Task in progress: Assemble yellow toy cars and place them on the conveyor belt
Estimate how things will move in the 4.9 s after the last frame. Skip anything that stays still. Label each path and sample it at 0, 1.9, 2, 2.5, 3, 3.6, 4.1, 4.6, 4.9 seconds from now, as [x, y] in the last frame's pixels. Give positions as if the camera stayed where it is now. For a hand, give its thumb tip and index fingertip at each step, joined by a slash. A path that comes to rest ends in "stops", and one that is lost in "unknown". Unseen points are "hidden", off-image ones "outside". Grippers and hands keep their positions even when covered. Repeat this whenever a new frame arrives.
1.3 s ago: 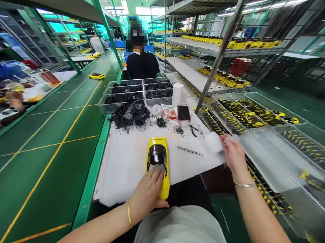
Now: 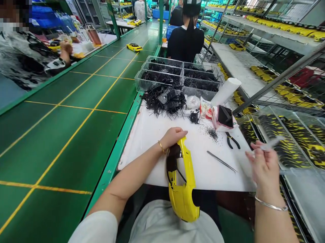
yellow toy car body: [181, 179] [180, 179] [178, 179] [173, 178] [170, 178] [170, 179] [171, 181] stops
metal tweezers: [221, 161] [221, 161] [221, 161] [221, 161] [247, 165] [241, 161] stops
translucent glue syringe: [267, 146] [268, 173] [286, 157] [263, 150] stops
right hand: [255, 149]/[254, 145] [288, 182]/[241, 157] [306, 156]/[266, 148] [239, 174]/[231, 161] [233, 157]/[232, 157] [226, 154]/[226, 154] stops

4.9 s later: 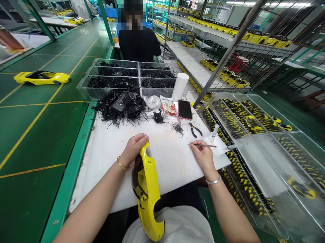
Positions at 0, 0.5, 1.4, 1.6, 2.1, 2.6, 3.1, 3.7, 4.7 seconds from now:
yellow toy car body: [147, 190] [148, 190] [148, 190] [148, 191] [148, 190] [145, 183] [144, 185] [143, 186] [146, 191]
metal tweezers: [204, 145] [204, 145] [203, 144] [203, 144] [204, 144] [172, 139] [169, 144] [168, 140] [182, 158]
left hand: [148, 138]/[147, 144] [149, 137]/[149, 144] [149, 137]/[150, 143] [149, 137]/[150, 143] [149, 137]/[150, 140] [145, 132]/[150, 139] [144, 133]/[146, 140] [142, 132]/[142, 142] [151, 143]/[155, 143]
right hand: [191, 144]/[192, 144] [191, 143]/[193, 143] [190, 143]/[191, 143] [190, 143]/[191, 144] [191, 143]/[192, 144] [153, 139]/[153, 137] [151, 143]/[149, 141] [149, 140]/[151, 138] [161, 159]/[163, 158]

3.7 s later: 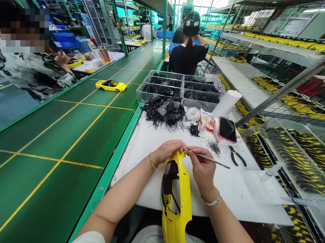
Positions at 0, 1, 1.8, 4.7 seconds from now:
yellow toy car body: [176, 197] [177, 204] [178, 208] [177, 198]
metal tweezers: [208, 159] [223, 187] [217, 197] [233, 183]
translucent glue syringe: [302, 202] [302, 202] [302, 202] [323, 215]
left hand: [185, 143]/[181, 152] [190, 156]/[192, 157] [189, 157]/[190, 162] [224, 189]/[205, 183]
right hand: [189, 152]/[192, 151] [199, 177]/[203, 178] [194, 186]/[197, 188] outside/[322, 205]

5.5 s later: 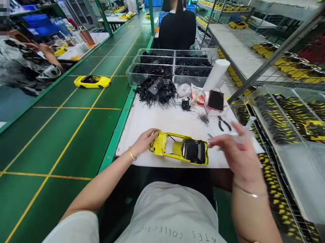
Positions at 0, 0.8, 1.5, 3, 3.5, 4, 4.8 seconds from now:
translucent glue syringe: hidden [176, 140] [177, 145] [287, 146] [274, 146] stops
black plastic part with thin prongs: hidden hidden hidden hidden [151, 92] [150, 99] [189, 139]
left hand: [157, 133]/[159, 132] [154, 138]/[159, 137] [154, 141]/[158, 138] [150, 130]/[154, 129] [156, 95]/[154, 88] [157, 101]/[153, 94] [209, 182]/[208, 146]

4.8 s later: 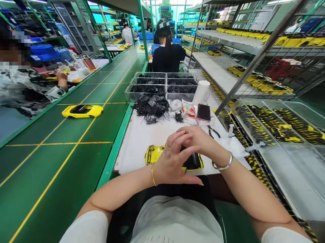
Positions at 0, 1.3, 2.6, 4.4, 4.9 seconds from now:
black plastic part with thin prongs: [182, 145] [174, 157] [175, 159] hidden hidden
yellow and black toy car hood: hidden hidden hidden outside [163, 168]
left hand: [201, 181]/[196, 148] [171, 163]/[174, 161] [170, 163]/[174, 162] unknown

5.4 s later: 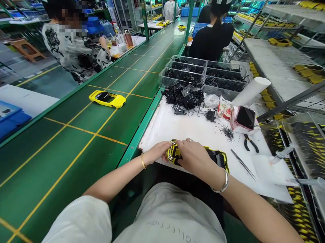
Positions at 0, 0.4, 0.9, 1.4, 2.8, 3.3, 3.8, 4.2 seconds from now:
yellow toy car body: [197, 157] [196, 158] [197, 157] [195, 164] [68, 105] [51, 150] stops
yellow toy car body: [108, 99] [108, 99] [108, 99] [108, 99] [108, 99] [108, 99] [110, 113] [183, 142]
yellow and black toy car hood: [176, 153] [175, 157] [173, 155] [181, 179] hidden hidden hidden hidden
left hand: [172, 141]/[172, 147] [172, 147]/[171, 153] [173, 148]/[172, 152] [182, 169]/[177, 172] [105, 112]/[88, 111] [102, 123]/[85, 126] [131, 117]/[120, 115] [189, 181]/[188, 147]
right hand: [181, 158]/[178, 148] [178, 161]/[175, 148] [175, 162]/[171, 147] [193, 183]/[191, 192] [201, 179]/[200, 181] unknown

